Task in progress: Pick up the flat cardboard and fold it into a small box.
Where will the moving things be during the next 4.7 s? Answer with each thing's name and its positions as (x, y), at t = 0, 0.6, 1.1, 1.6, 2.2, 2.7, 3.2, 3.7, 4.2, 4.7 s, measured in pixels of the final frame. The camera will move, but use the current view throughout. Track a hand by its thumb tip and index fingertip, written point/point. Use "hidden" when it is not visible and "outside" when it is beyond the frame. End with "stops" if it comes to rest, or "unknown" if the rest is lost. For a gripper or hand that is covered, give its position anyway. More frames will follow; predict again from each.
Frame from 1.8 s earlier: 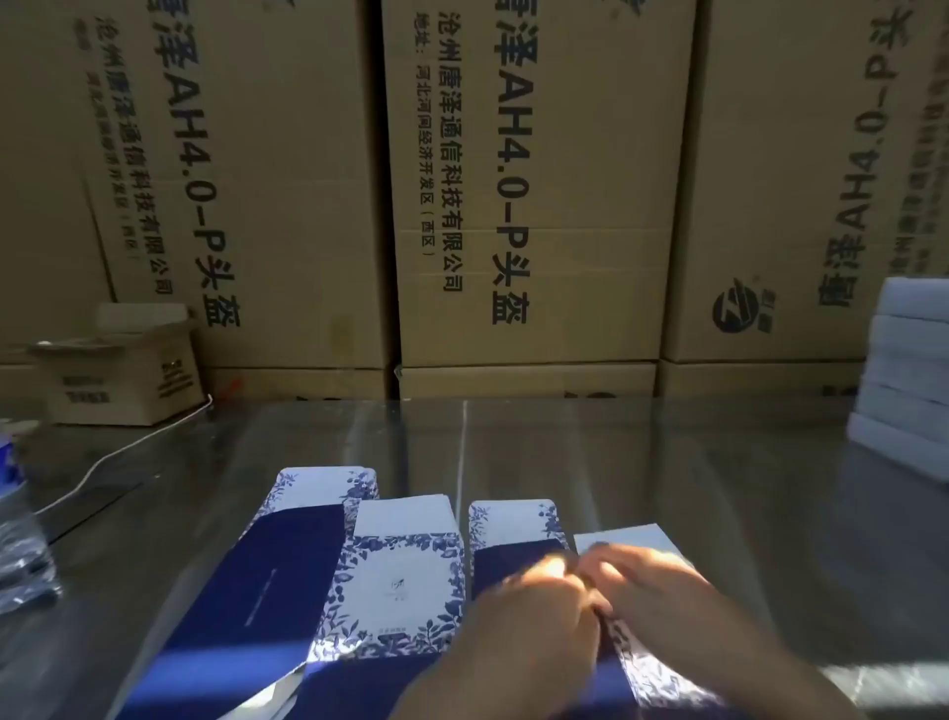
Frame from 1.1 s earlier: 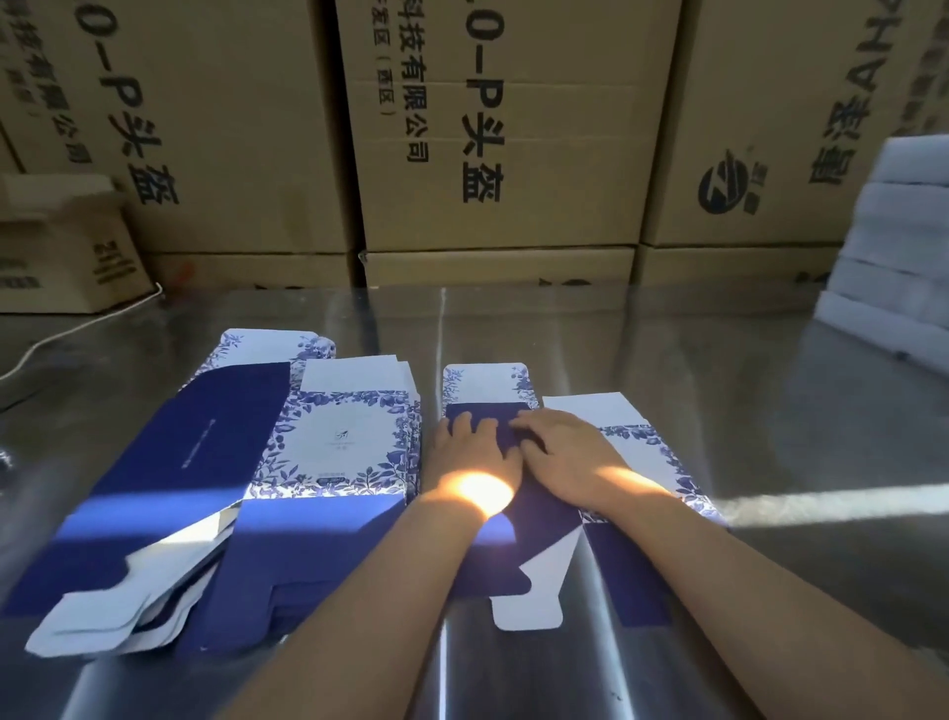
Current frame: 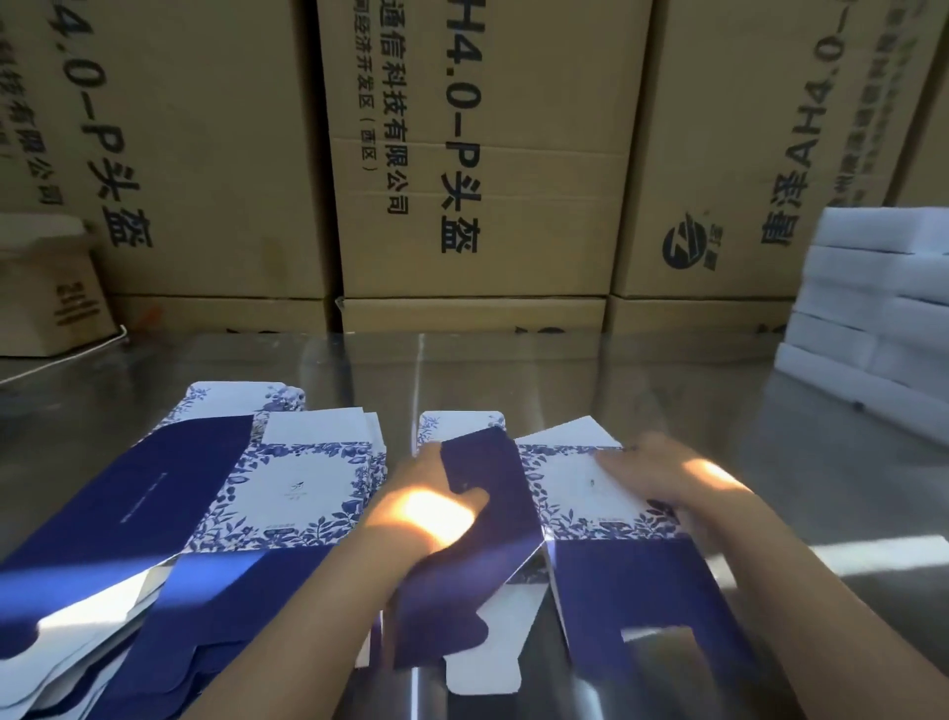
blue and white floral cardboard box: (541, 534) (558, 477) (487, 478) (504, 473) (510, 471) (503, 457) (512, 465) (517, 461) (519, 462) (510, 426)
left hand: (478, 481)/(445, 446) (426, 406)/(481, 440) (394, 374)/(413, 381) (434, 440)/(459, 442) (419, 451)/(425, 439) (440, 435)/(458, 443) (435, 448)/(455, 452) (432, 450)/(451, 451) (432, 448)/(444, 443) (405, 396)/(443, 408)

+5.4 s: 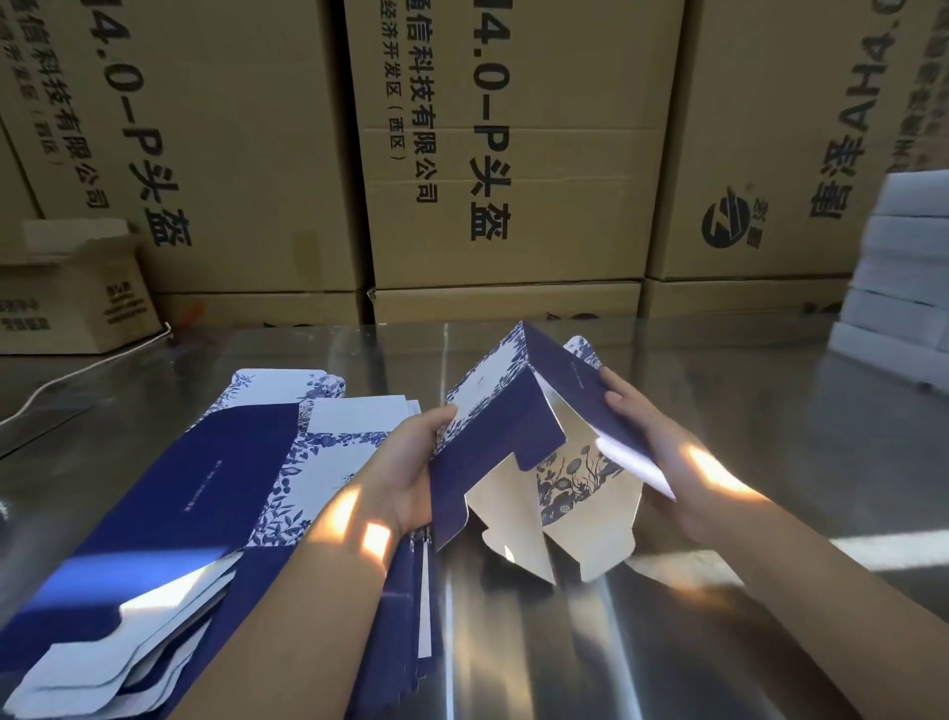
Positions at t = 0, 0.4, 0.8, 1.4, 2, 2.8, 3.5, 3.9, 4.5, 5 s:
blue and white floral cardboard box: (537, 438) (551, 446) (548, 433) (563, 442) (568, 422) (558, 446) (550, 439) (541, 442) (541, 440) (527, 448)
left hand: (471, 412)/(497, 418) (461, 424)/(476, 428) (478, 403)/(506, 412) (481, 412)/(503, 421) (480, 370)/(480, 368) (486, 468)/(497, 376) (513, 448)/(498, 359) (488, 447)/(498, 403) (499, 443)/(517, 384) (519, 429)/(523, 390)
right hand: (604, 399)/(592, 373) (631, 429)/(612, 401) (607, 391)/(600, 366) (620, 400)/(614, 377) (630, 366)/(590, 402) (606, 403)/(568, 395) (615, 446)/(585, 388) (608, 440)/(588, 434) (613, 435)/(591, 447) (562, 431)/(550, 397)

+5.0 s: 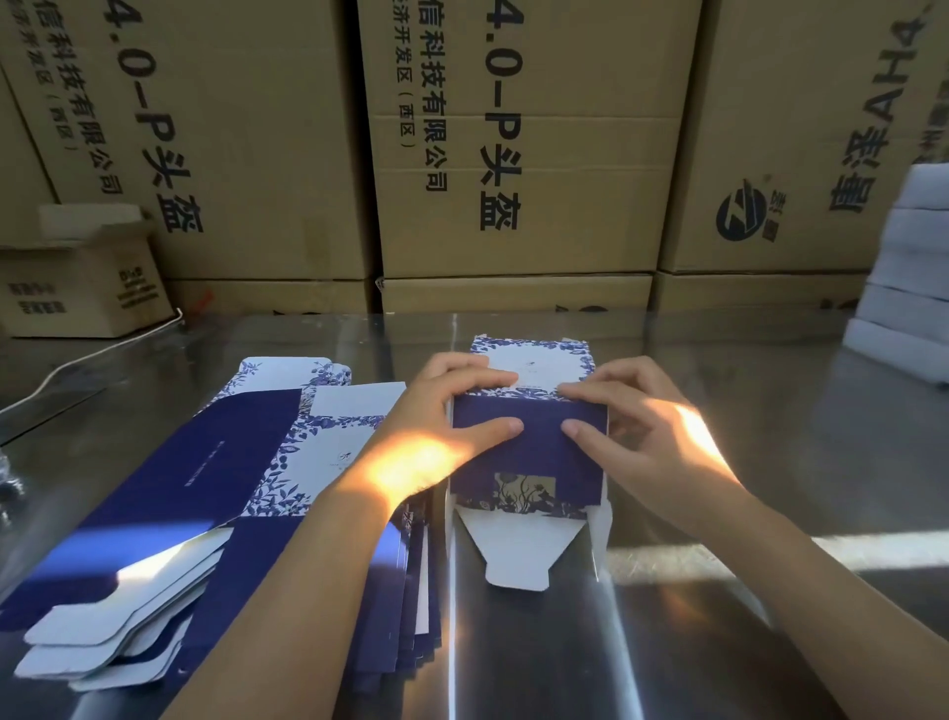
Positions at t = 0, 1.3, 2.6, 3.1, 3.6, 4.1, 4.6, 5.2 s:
blue and white floral cardboard box: (529, 438) (545, 446) (533, 438) (535, 438) (520, 422) (511, 404) (537, 377) (565, 331)
left hand: (522, 419)/(526, 379) (538, 414)/(541, 391) (495, 403)/(504, 381) (490, 404)/(496, 388) (485, 403)/(471, 329) (472, 374)/(457, 328) (506, 405)/(470, 359) (537, 397)/(488, 289)
right hand: (565, 422)/(554, 387) (559, 417)/(554, 401) (585, 415)/(583, 391) (589, 410)/(585, 391) (593, 510)/(557, 441) (583, 423)/(570, 381) (618, 383)/(608, 330) (659, 378)/(622, 318)

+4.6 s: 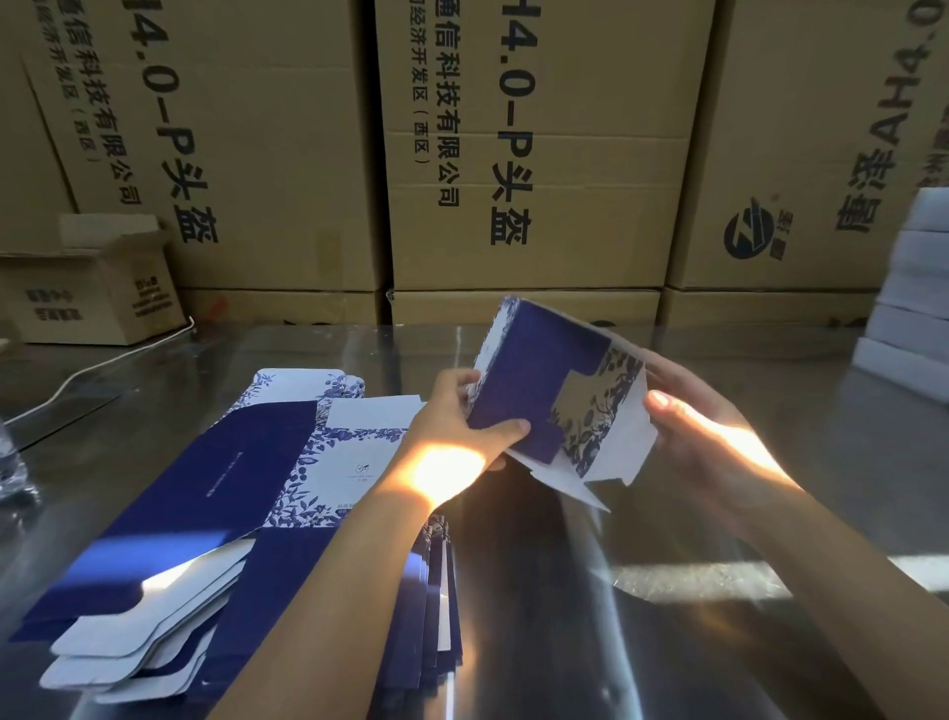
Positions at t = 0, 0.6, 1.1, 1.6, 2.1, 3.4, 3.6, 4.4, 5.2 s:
blue and white floral cardboard box: (556, 393) (586, 349) (572, 367) (572, 353) (548, 379) (532, 430) stops
left hand: (524, 420)/(488, 374) (560, 414)/(511, 307) (513, 377)/(484, 327) (508, 407)/(518, 352) (529, 403)/(473, 309) (514, 408)/(517, 378) (503, 407)/(507, 381) (512, 405)/(515, 397) (513, 407)/(514, 399)
right hand: (640, 402)/(626, 349) (679, 397)/(641, 337) (642, 417)/(644, 362) (661, 394)/(640, 341) (632, 416)/(606, 380) (572, 409)/(566, 388) (572, 409)/(566, 392) (551, 409)/(548, 407) (547, 411)/(541, 407)

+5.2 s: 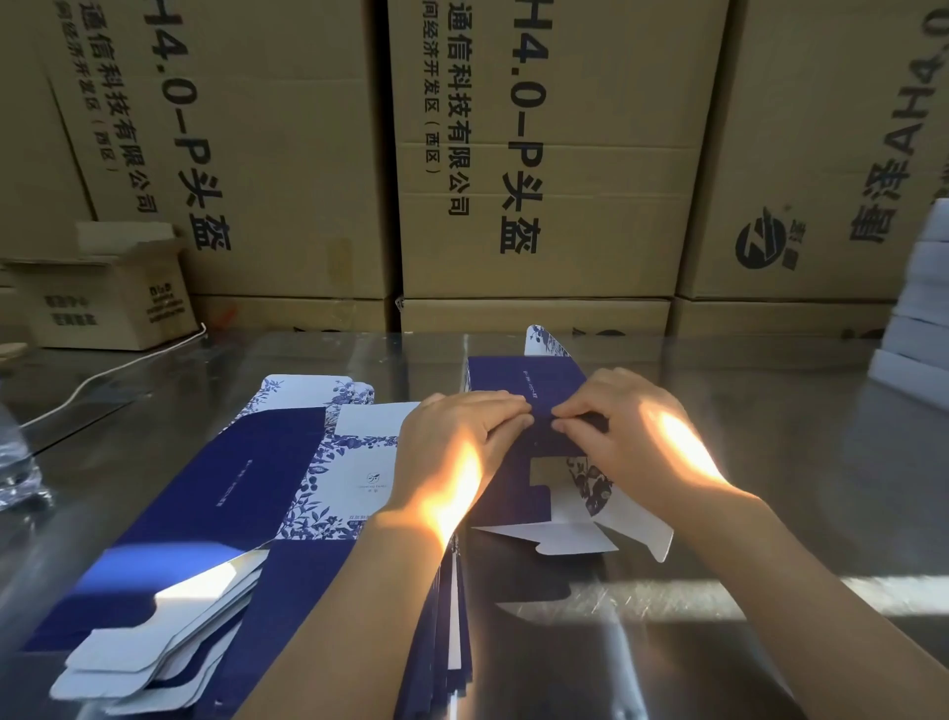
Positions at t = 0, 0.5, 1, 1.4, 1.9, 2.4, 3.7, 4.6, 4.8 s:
blue and white floral cardboard box: (537, 442) (536, 441) (538, 441) (535, 439) (537, 439) (534, 438) (528, 401) (551, 420) (555, 423)
left hand: (524, 417)/(525, 410) (528, 415)/(527, 407) (528, 417)/(528, 406) (526, 416)/(526, 405) (523, 417)/(525, 404) (499, 416)/(503, 402) (505, 388)/(469, 327) (545, 404)/(521, 383) (540, 435)/(523, 392)
right hand: (559, 422)/(553, 418) (567, 429)/(572, 421) (576, 432)/(586, 422) (577, 425)/(580, 414) (585, 418)/(587, 413) (595, 413)/(585, 411) (611, 419)/(594, 381) (588, 397)/(597, 358) (592, 398)/(602, 375)

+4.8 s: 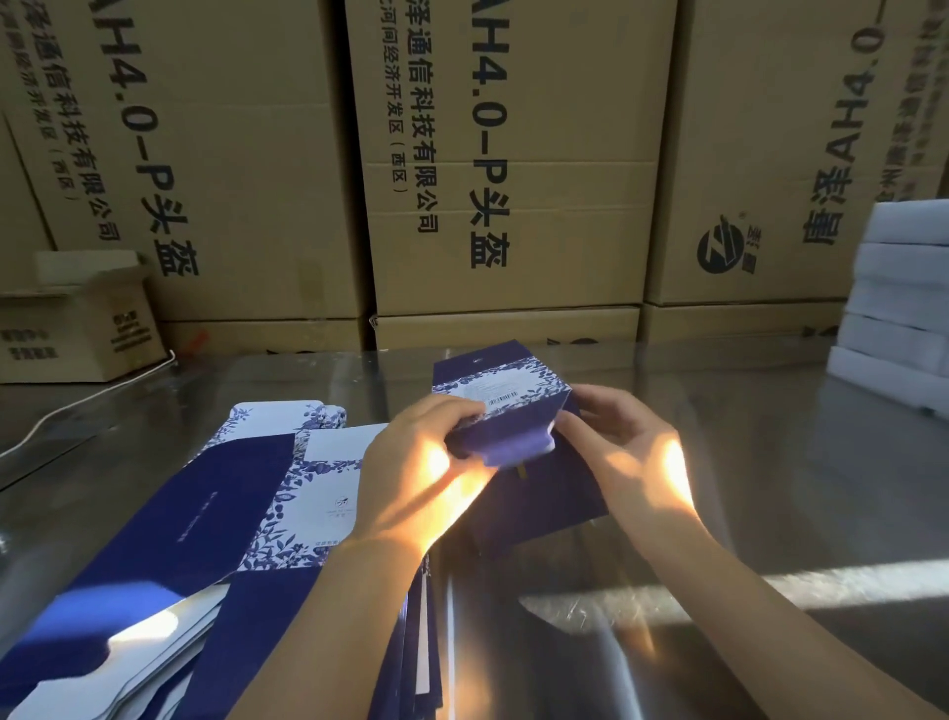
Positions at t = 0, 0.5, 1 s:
left hand: (505, 450)/(487, 409) (507, 464)/(491, 404) (477, 458)/(494, 409)
right hand: (553, 411)/(561, 388) (557, 411)/(560, 402) (556, 421)/(596, 455)

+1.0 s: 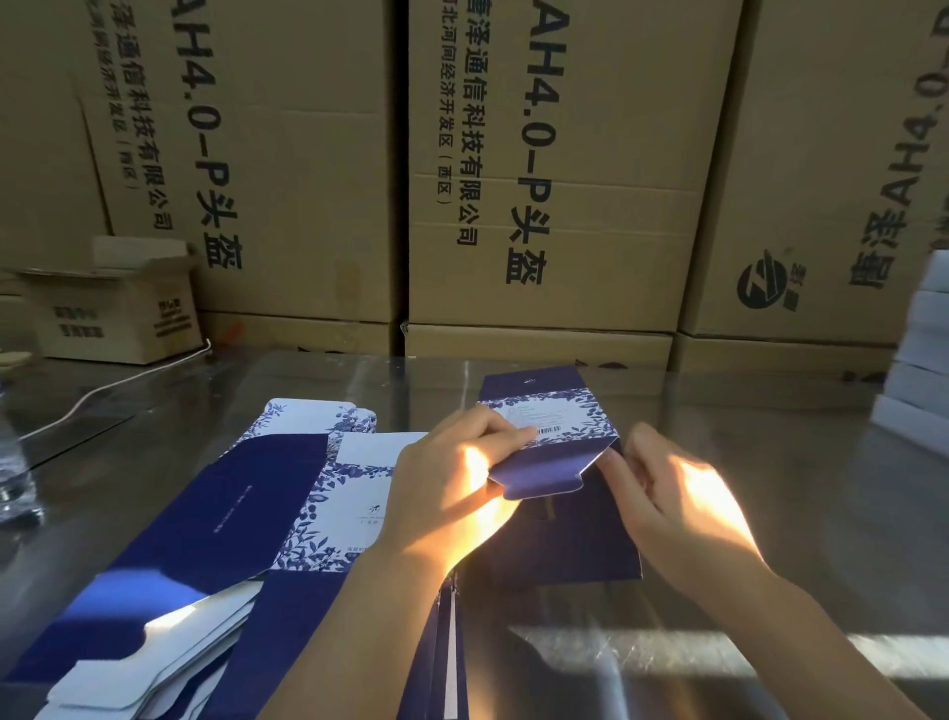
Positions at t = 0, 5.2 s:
right hand: (603, 449)/(643, 489) (619, 433)/(620, 432)

